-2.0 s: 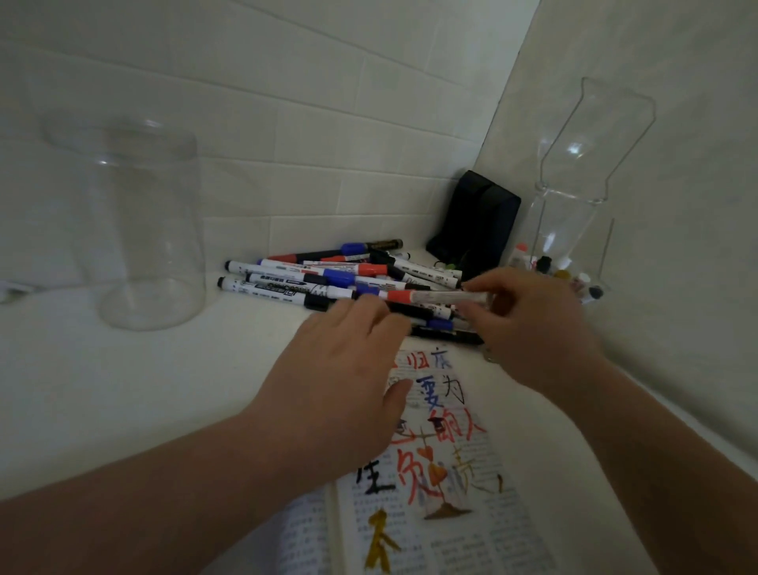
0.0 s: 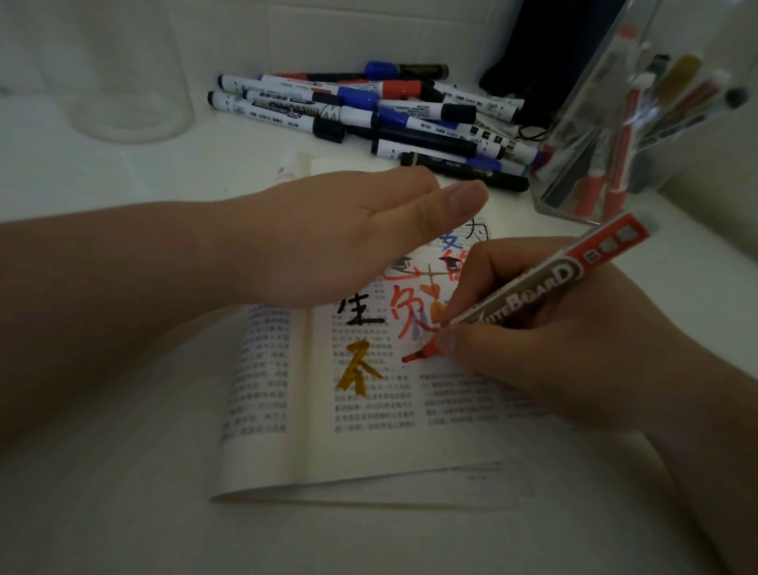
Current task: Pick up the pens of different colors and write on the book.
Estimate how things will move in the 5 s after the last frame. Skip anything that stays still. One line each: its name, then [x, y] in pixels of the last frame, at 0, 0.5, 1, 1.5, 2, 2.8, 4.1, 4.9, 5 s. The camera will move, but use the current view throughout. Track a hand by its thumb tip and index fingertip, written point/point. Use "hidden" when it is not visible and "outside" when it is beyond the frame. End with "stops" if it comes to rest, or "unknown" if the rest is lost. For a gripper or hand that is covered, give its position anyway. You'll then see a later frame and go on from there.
red whiteboard marker: hidden [533, 271] [535, 289] [549, 264] [640, 202] [571, 181] hidden hidden hidden
black marker with gold band: [464, 172] [464, 172] [464, 172] [464, 172] [464, 172] [464, 172] [464, 172] [566, 116] [603, 142]
left hand: [483, 174]/[455, 237] [489, 179]/[443, 245] [483, 185]/[437, 248] [398, 223]/[445, 186] [449, 235]/[466, 200] [503, 221]/[491, 205] [432, 189]/[434, 178] [452, 195]/[432, 185] [472, 184]/[444, 168]

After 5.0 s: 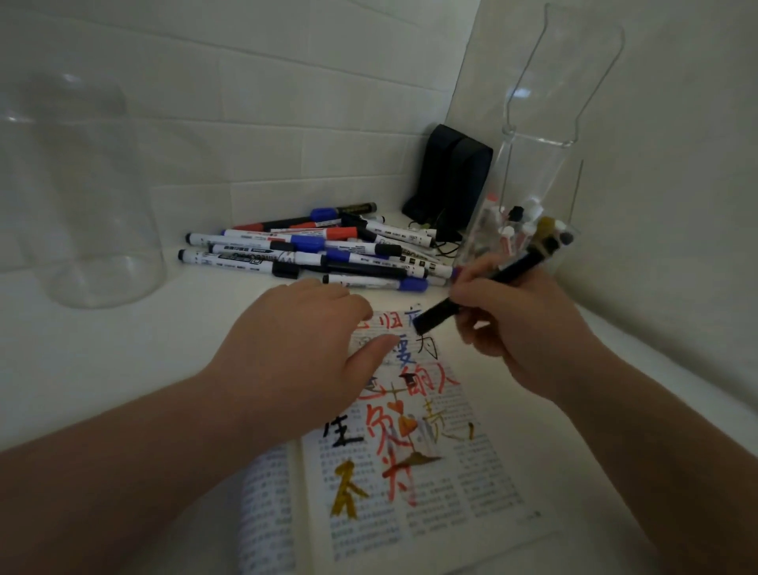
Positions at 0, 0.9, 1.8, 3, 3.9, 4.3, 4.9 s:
black marker with gold band: [488, 285] [464, 324] [486, 326] [504, 394] [507, 400] [510, 400] [515, 396]
left hand: [405, 328]/[384, 304] [431, 353]/[437, 358] [377, 364]/[390, 343] [341, 359]/[383, 338] [368, 332]/[381, 325] [394, 347]/[387, 342] [412, 387]/[409, 371]
right hand: [449, 287]/[456, 287] [421, 322]/[432, 321] [465, 327]/[443, 335] [448, 445]/[446, 435] [456, 457]/[455, 446] [464, 461]/[463, 454] [465, 453]/[464, 446]

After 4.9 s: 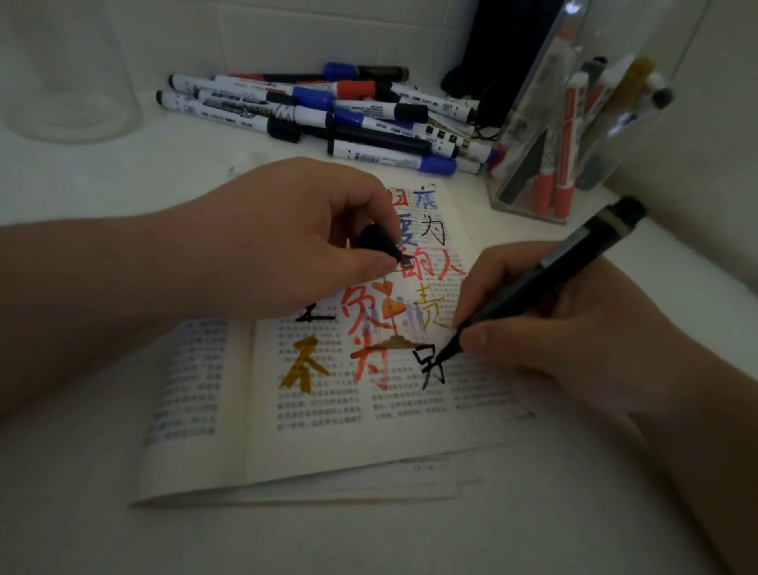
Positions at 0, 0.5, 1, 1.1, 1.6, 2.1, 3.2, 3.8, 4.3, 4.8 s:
black marker with gold band: [542, 280] [541, 281] [544, 288] [537, 284] [555, 248] [507, 239] [453, 229] outside hidden hidden
left hand: [409, 263]/[409, 245] [404, 268]/[403, 252] [401, 266]/[398, 249] [397, 272]/[391, 248] [407, 291]/[419, 240] [416, 310]/[437, 256] [439, 187]/[410, 222] [398, 222]/[368, 233] [389, 223]/[367, 224] [382, 232]/[368, 225]
right hand: [461, 344]/[462, 336] [459, 340]/[460, 329] [481, 359]/[478, 351] [475, 358]/[476, 350] [489, 272]/[477, 240] [450, 267]/[448, 259] [408, 238]/[408, 261] outside [438, 71]/[428, 56] [427, 162]/[419, 147]

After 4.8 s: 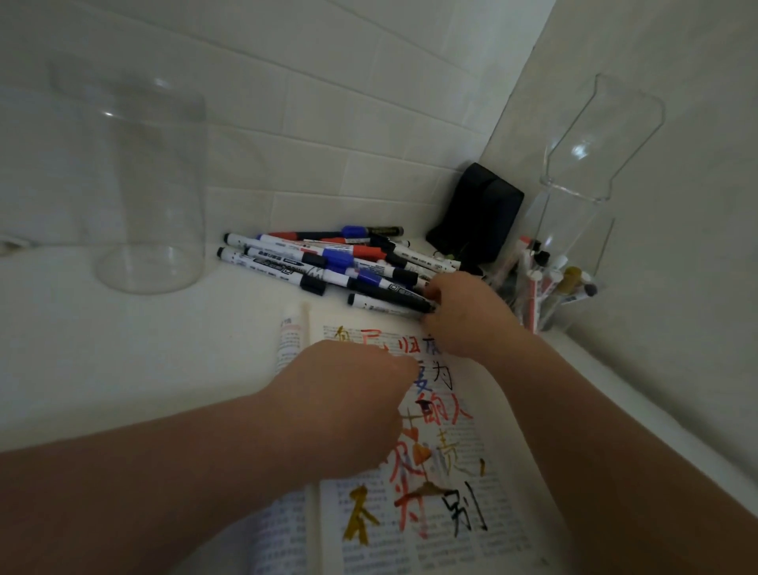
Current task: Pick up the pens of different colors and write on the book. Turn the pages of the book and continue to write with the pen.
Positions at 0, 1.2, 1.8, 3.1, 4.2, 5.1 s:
white barcode marker with blue cap: [399, 290] [478, 369] [521, 371] [304, 428] [441, 341] [428, 313]
open book: [385, 460] [385, 460] [376, 468] [249, 470] [387, 465] [380, 477]
left hand: [409, 385]/[403, 384] [472, 397]/[467, 391] [405, 377]/[390, 321] [259, 289]/[262, 243] [338, 343]/[354, 313] [393, 333]/[402, 333]
right hand: [428, 313]/[421, 300] [472, 374]/[456, 375] [513, 321]/[499, 360] [177, 495]/[203, 369] [404, 355]/[423, 359] [403, 311]/[394, 318]

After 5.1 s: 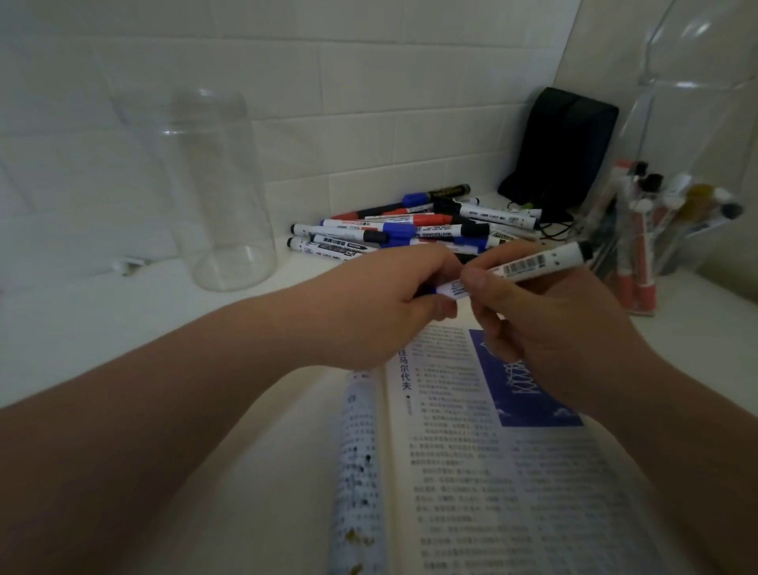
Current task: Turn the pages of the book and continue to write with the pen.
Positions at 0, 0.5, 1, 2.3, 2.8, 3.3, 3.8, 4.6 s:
white barcode marker with blue cap: [503, 272] [511, 266] [553, 239] [475, 292] [476, 296] [477, 290] stops
left hand: [463, 298]/[472, 296] [474, 282]/[483, 294] [440, 243]/[429, 251] [422, 393]/[420, 311] stops
right hand: [469, 272]/[461, 280] [475, 263]/[469, 279] [514, 229]/[534, 244] [425, 308]/[432, 314] [425, 318]/[435, 325] [427, 309]/[436, 316] [426, 313]/[438, 319] [429, 307]/[442, 313]

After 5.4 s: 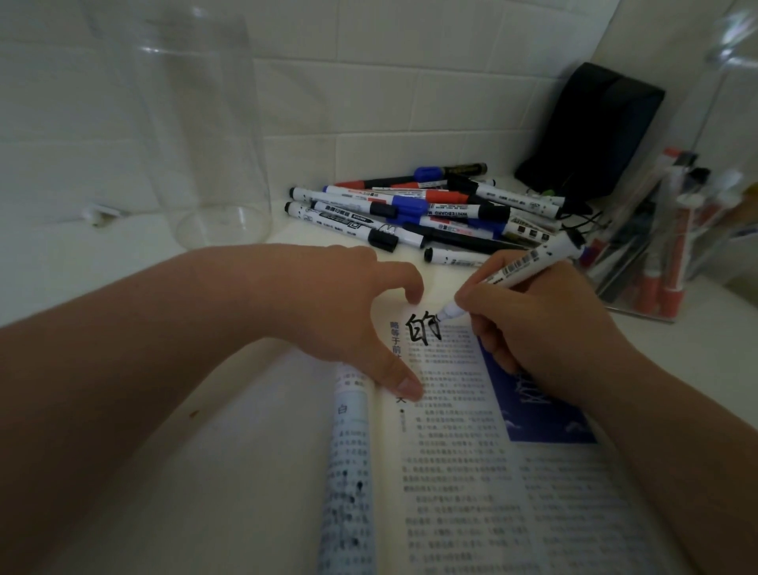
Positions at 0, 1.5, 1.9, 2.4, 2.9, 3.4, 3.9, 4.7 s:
white barcode marker with blue cap: [510, 275] [562, 241] [590, 230] outside [745, 123] [744, 147] [742, 178] [742, 178]
white marker with blue cap: [473, 258] [473, 258] [473, 258] [473, 258] [473, 258] [473, 258] [479, 266] [573, 298]
left hand: [430, 391]/[430, 298] [484, 187]/[445, 285] [502, 200]/[468, 291] [587, 305]/[516, 310] [529, 297]/[460, 321] [496, 276]/[442, 305] [417, 250]/[434, 228] [545, 314]/[536, 321]
right hand: [450, 294]/[465, 307] [505, 252]/[486, 251] [485, 232]/[483, 266] [694, 102]/[684, 102] outside [613, 128]/[594, 108] [484, 265]/[462, 241] [549, 284]/[536, 296]

